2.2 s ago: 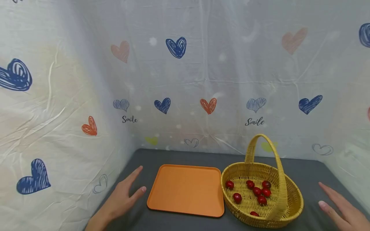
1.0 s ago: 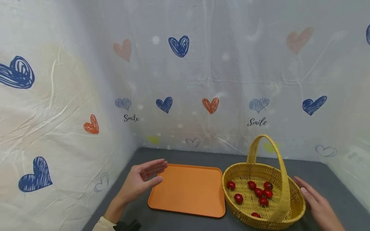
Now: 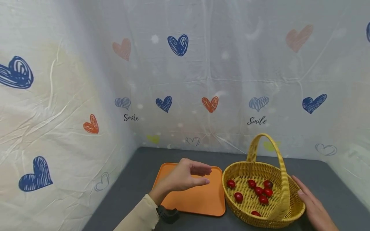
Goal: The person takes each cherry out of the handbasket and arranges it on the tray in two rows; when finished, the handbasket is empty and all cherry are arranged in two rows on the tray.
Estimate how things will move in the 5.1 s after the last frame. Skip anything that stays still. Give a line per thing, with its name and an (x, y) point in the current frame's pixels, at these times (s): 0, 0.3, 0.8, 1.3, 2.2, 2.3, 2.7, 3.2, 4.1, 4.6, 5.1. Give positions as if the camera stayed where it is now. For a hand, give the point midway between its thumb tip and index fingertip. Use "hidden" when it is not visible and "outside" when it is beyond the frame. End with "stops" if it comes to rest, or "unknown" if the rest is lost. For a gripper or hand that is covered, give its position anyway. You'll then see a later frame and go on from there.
red cherry: (238, 198) (238, 198) (238, 198) (238, 198) (241, 198) (241, 198) (242, 198) (245, 200) (220, 181) (191, 170) (172, 165)
left hand: (210, 176) (224, 180) (241, 188) (245, 196) (240, 199) (241, 200) (244, 199) (247, 201) (220, 181) (191, 170) (172, 165)

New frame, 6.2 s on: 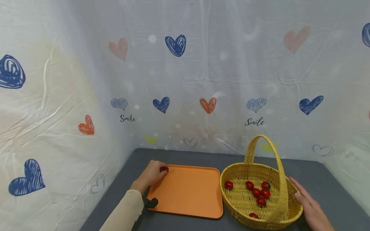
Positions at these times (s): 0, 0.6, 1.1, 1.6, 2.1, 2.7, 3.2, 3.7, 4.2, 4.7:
left hand: (167, 171) (168, 168) (180, 169) (198, 176) (221, 185) (245, 200) (255, 207) (254, 216) (256, 218) (256, 212)

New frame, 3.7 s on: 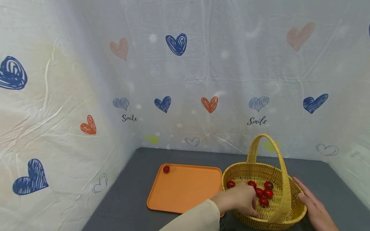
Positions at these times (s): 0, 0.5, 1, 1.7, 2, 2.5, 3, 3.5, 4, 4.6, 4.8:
red cherry: hidden hidden (257, 211) (256, 198) (242, 192) (224, 182) (196, 165) (183, 161) (182, 166) stops
left hand: (257, 217) (259, 218) (258, 213) (256, 199) (244, 192) (225, 182) (197, 166) (185, 162) (183, 167) (182, 171) (181, 171)

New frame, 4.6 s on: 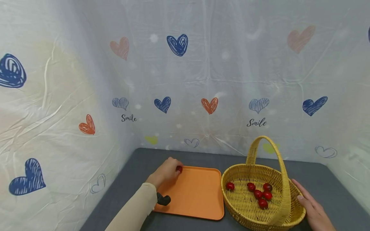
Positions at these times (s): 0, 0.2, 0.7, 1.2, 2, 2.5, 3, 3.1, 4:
left hand: (181, 172) (180, 172) (182, 168) (194, 170) (215, 182) (236, 189) (253, 199) (255, 200) (267, 207)

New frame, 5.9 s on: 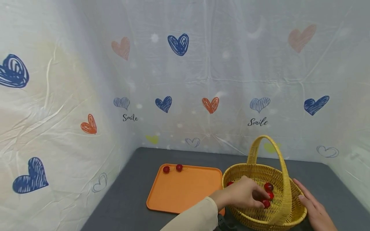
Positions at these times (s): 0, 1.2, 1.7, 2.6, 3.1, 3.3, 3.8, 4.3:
red cherry: (266, 203) (222, 179) (202, 165) (196, 165) (194, 168) stops
left hand: (266, 204) (223, 179) (202, 166) (197, 165) (196, 170) (195, 172) (193, 171) (203, 168)

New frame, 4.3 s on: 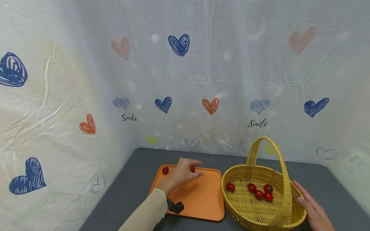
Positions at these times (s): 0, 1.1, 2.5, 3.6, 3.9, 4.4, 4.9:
red cherry: (259, 195) (259, 195) (259, 195) (262, 199) stops
left hand: (203, 169) (236, 181) (262, 192) (264, 201) stops

